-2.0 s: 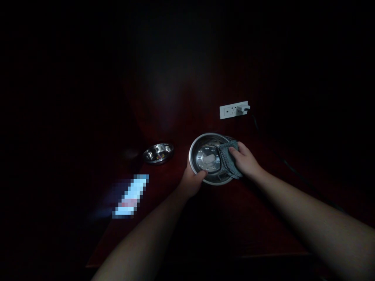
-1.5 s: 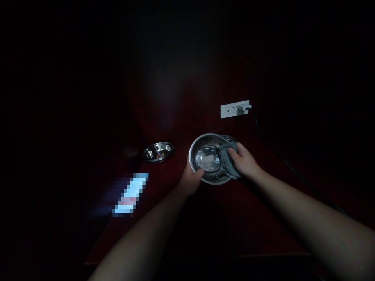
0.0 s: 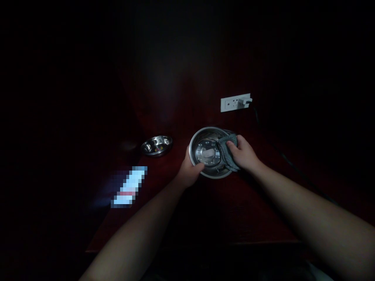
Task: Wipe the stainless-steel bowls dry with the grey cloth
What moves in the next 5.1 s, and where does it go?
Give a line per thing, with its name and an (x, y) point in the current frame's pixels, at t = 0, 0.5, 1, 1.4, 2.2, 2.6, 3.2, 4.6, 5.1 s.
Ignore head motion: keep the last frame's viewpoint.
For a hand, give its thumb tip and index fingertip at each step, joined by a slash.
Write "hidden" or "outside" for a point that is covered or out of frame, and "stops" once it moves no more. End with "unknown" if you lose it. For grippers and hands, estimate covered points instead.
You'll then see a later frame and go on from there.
left hand: (205, 165)/(197, 143) (207, 161)/(196, 144) (205, 163)/(197, 145) (203, 165)/(197, 146) (207, 168)/(204, 149) (209, 163)/(199, 146) stops

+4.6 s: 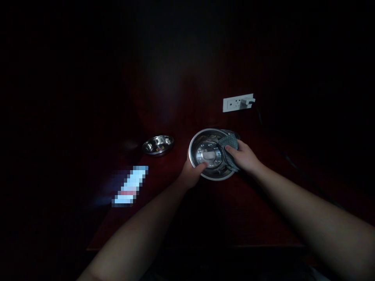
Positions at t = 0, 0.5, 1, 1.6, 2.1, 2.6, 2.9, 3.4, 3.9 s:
left hand: (208, 162)/(198, 144) (207, 162)/(199, 145) (208, 162)/(199, 145) (208, 162)/(200, 144) (208, 162)/(199, 144) (208, 162)/(199, 144) (208, 162)/(199, 145) (212, 168)/(198, 140) (210, 165)/(200, 144)
right hand: (225, 146)/(224, 144) (232, 139)/(227, 145) (230, 141)/(227, 144) (226, 145)/(225, 143) stops

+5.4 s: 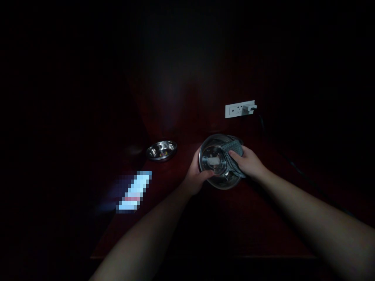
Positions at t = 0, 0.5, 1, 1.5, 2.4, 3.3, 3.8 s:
left hand: (215, 174)/(206, 146) (216, 173)/(206, 149) (211, 168)/(204, 153) stops

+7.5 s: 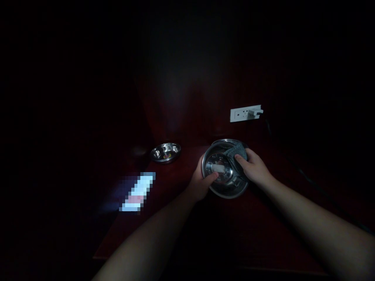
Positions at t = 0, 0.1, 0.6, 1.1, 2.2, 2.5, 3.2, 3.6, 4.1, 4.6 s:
right hand: (235, 155)/(235, 154) (235, 155)/(235, 154) (234, 155)/(234, 155) (235, 155)/(235, 154) (236, 155)/(240, 156) (236, 155)/(240, 156) stops

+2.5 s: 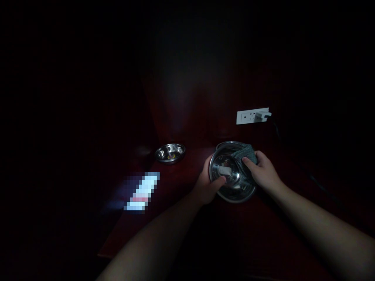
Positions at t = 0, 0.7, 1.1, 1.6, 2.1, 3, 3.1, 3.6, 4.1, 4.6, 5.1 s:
left hand: (226, 179)/(218, 154) (225, 179)/(217, 154) (225, 178)/(217, 154) (227, 179)/(214, 151) (224, 176)/(217, 155) (230, 181)/(217, 151) (230, 181)/(217, 151) (230, 181)/(220, 151) (233, 185)/(214, 150) stops

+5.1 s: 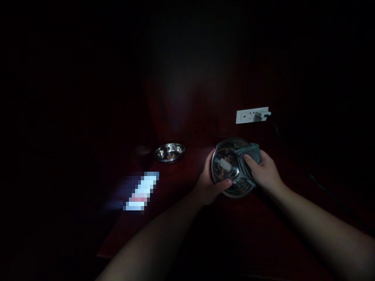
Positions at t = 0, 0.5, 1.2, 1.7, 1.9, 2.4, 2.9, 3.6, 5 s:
right hand: (244, 155)/(246, 155) (243, 155)/(246, 155) (243, 155)/(245, 154) (244, 156)/(245, 154) (243, 155)/(245, 154) (243, 155)/(245, 155) (242, 156)/(244, 154) (242, 157)/(243, 154) (254, 152)/(251, 159)

